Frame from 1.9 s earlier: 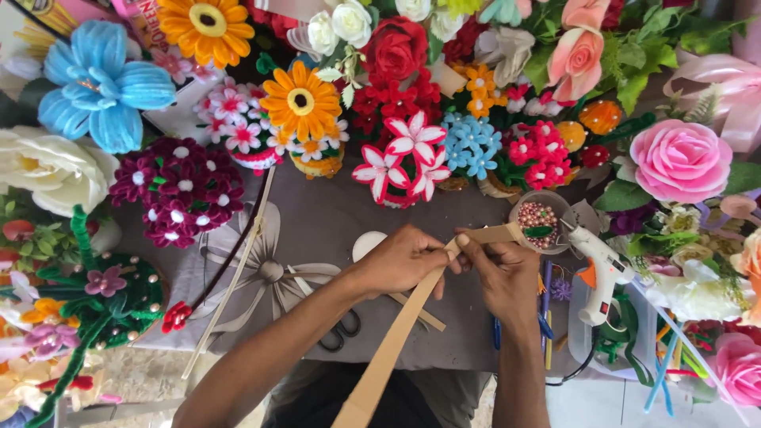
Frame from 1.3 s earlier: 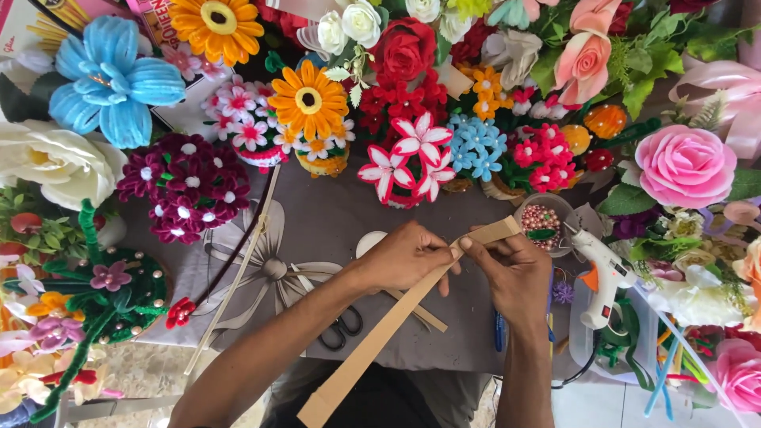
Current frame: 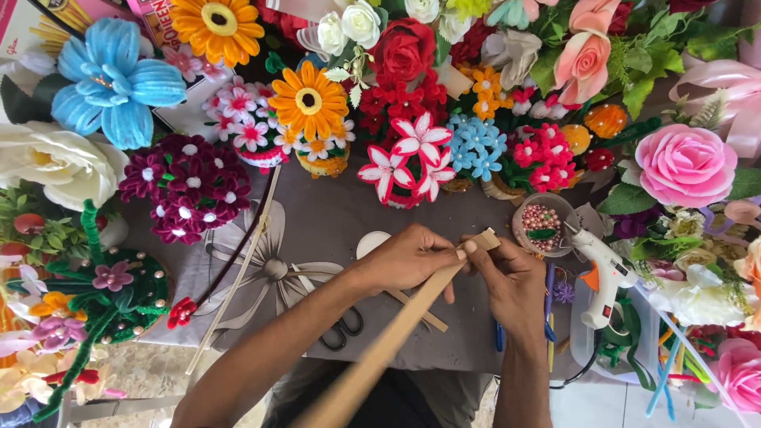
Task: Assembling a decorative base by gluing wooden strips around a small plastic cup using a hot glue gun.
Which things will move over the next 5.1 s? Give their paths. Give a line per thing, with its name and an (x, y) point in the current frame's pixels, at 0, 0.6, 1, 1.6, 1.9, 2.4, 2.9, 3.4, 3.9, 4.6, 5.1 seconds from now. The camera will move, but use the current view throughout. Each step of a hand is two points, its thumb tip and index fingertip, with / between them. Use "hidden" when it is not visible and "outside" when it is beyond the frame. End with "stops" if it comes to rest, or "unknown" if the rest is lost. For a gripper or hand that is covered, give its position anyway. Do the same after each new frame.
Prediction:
long tan strip: (398, 331) (381, 336) (380, 342) (366, 346) (328, 347) (266, 322) (248, 272) (258, 291) (317, 252) (354, 283) (372, 301)
left hand: (465, 258)/(464, 277) (454, 262)/(452, 279) (456, 256)/(453, 273) (451, 255)/(443, 291) (448, 275)/(445, 297) (395, 345)/(404, 315) (393, 314)/(398, 294) (367, 287)/(378, 282) (324, 258)/(337, 243) (309, 229)/(316, 221) (317, 232)/(317, 214)
right hand: (468, 244)/(465, 243) (470, 242)/(462, 237) (462, 245)/(457, 237) (462, 246)/(457, 240) (459, 275)/(449, 265) (431, 328)/(427, 317) (401, 335)/(399, 329) (383, 328)/(383, 350) (391, 344)/(393, 367) (419, 368)/(414, 384) (438, 384)/(432, 400)

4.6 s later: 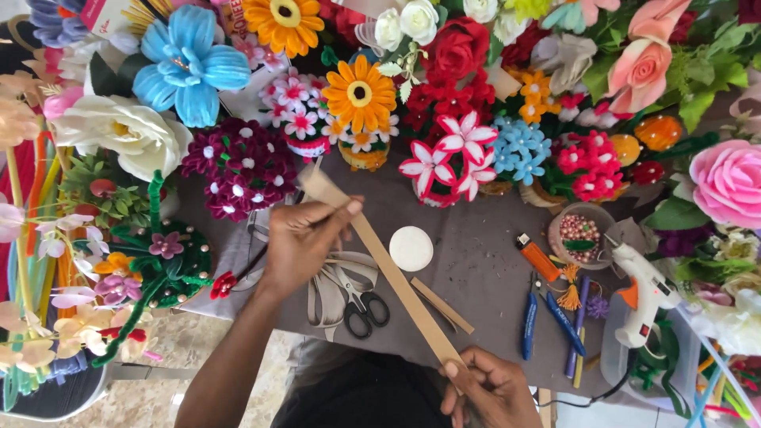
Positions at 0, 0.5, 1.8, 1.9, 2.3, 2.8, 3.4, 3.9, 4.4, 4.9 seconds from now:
long tan strip: (390, 271) (405, 291) (452, 341) (452, 341) (452, 339) (450, 331) (450, 328) (452, 331) (450, 326) (455, 318)
left hand: (354, 213)/(360, 207) (361, 217)/(362, 200) (399, 235)/(402, 223) (399, 235)/(403, 223) (391, 234)/(398, 222) (386, 225)/(393, 210) (382, 222)/(391, 208) (380, 223)/(387, 206) (405, 254)/(408, 251) (406, 246)/(403, 248)
right hand: (445, 363)/(439, 378) (462, 383)/(454, 398) (406, 278)/(408, 302) (405, 279)/(408, 303) (402, 274)/(405, 296) (403, 270)/(402, 292) (405, 271)/(400, 287) (405, 272)/(399, 287) (405, 266)/(403, 287) (409, 258)/(404, 278)

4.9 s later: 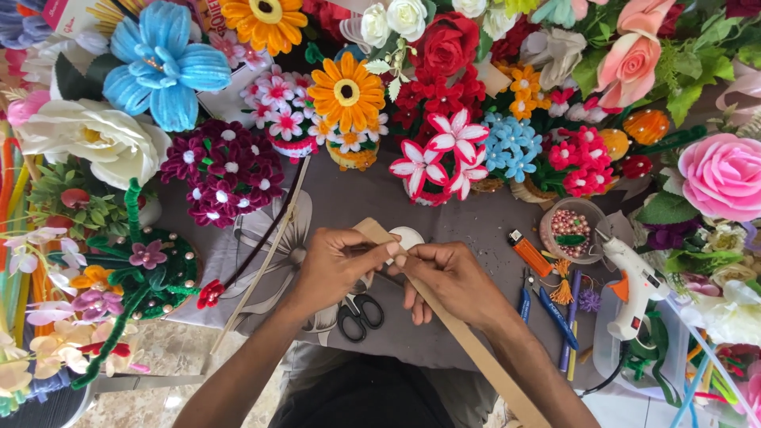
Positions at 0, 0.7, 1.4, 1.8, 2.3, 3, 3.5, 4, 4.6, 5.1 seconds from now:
long tan strip: (449, 321) (445, 312) (438, 303) (435, 295) (421, 260) (425, 261) (425, 253) (429, 287) (456, 310) (466, 309)
left hand: (398, 249)/(394, 251) (398, 249)/(398, 238) (393, 261)/(397, 249) (393, 249)/(398, 241) (387, 241)/(390, 233) (396, 249)/(400, 243) (386, 238)/(388, 230) (426, 291)/(431, 279) (405, 265)/(412, 266) (384, 248)/(395, 257)
right hand: (401, 260)/(396, 282) (397, 262)/(389, 283) (395, 265)/(394, 294) (401, 260)/(398, 285) (419, 264)/(412, 287) (439, 275)/(432, 297) (472, 281)/(456, 286) (443, 286)/(416, 288) (424, 300)/(417, 308) (432, 302)/(435, 319)

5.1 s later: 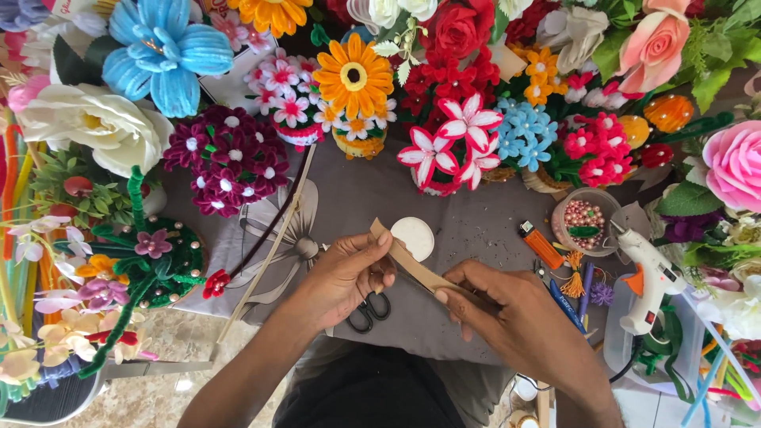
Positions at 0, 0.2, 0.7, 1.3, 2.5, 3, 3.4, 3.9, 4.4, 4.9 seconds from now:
long tan strip: (476, 303) (475, 300) (470, 297) (461, 295) (458, 293) (437, 299) (440, 294) (442, 296) (438, 292) (448, 323)
left hand: (391, 240)/(403, 250) (385, 234)/(392, 239) (401, 240)/(402, 263) (385, 237)/(386, 251) (374, 233)/(380, 245) (374, 232)/(381, 253) (372, 233)/(383, 243) (381, 232)/(385, 252) (377, 237)/(383, 252) (381, 259)/(387, 266)
right hand: (440, 296)/(444, 313) (437, 291)/(437, 289) (408, 270)/(405, 263) (404, 270)/(405, 261) (394, 276)/(393, 278) (388, 283)/(419, 296) (393, 274)/(416, 288) (393, 280)/(390, 285) (398, 282)/(407, 288) (400, 325)/(427, 324)

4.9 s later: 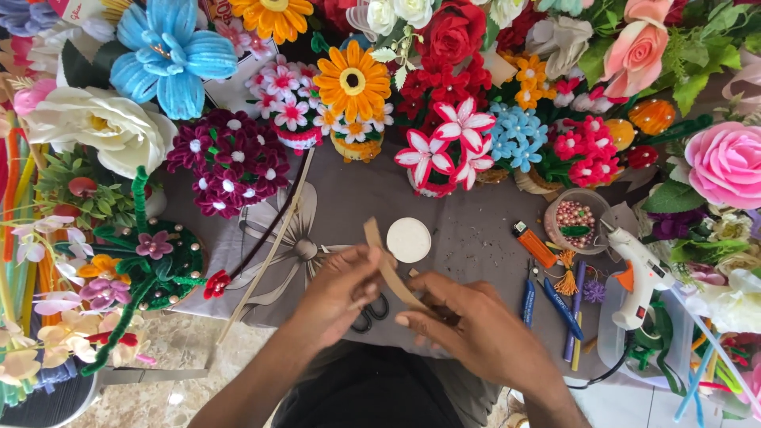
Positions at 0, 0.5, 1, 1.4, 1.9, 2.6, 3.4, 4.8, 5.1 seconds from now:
long tan strip: (446, 317) (493, 339) (500, 346) (490, 333) (476, 346) (474, 306) (474, 299) (484, 278) (475, 279)
small white plastic cup: (408, 240) (408, 240) (404, 238) (425, 270) (434, 259) (455, 244) (457, 240) (466, 246) (466, 254)
left hand: (380, 257)/(385, 264) (408, 267)/(388, 226) (421, 266)/(406, 216) (418, 276)/(440, 246) (423, 245)/(449, 242) (448, 222)/(478, 213) (463, 241)/(480, 211) (449, 220)/(477, 231) (448, 227)/(475, 238)
right hand: (400, 318)/(426, 318) (457, 302)/(445, 279) (475, 307)/(457, 305) (474, 308)/(455, 289) (468, 343)/(464, 345) (467, 276)/(460, 285) (464, 271)/(460, 283) (490, 287)/(481, 295) (490, 290)/(484, 299)

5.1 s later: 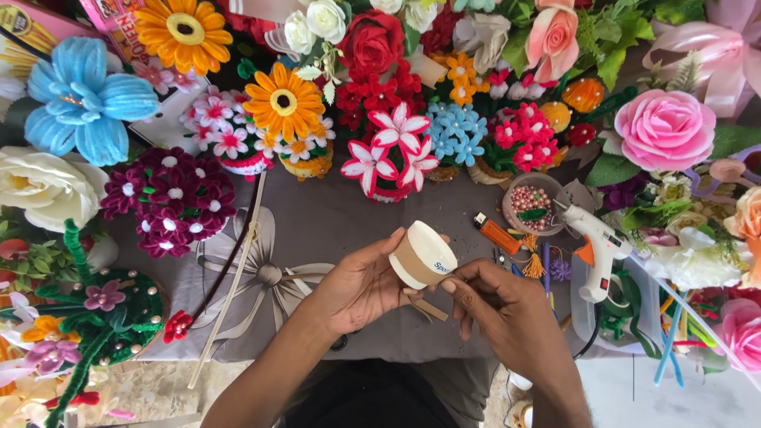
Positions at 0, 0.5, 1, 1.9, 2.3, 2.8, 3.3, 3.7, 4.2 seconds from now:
long tan strip: (434, 279) (434, 310) (525, 266) (481, 270) (480, 277) (477, 316) (484, 297) (473, 316) (469, 309)
small white plastic cup: (423, 256) (426, 276) (418, 334) (453, 308) (454, 305) (445, 295) (450, 291) (448, 292) (445, 286)
left hand: (401, 232)/(431, 239) (401, 250)/(435, 258) (399, 309)/(435, 304) (459, 324)/(461, 256) (461, 321)/(458, 276) (456, 298)/(455, 276) (459, 286)/(457, 276) (456, 289)/(455, 274) (459, 291)/(453, 260)
right hand: (447, 288)/(444, 298) (448, 315)/(446, 306) (450, 339)/(455, 320) (486, 281)/(472, 275) (482, 280)/(468, 282) (477, 303)/(460, 270) (451, 319)/(457, 265) (457, 322)/(456, 268) (455, 312)/(457, 264)

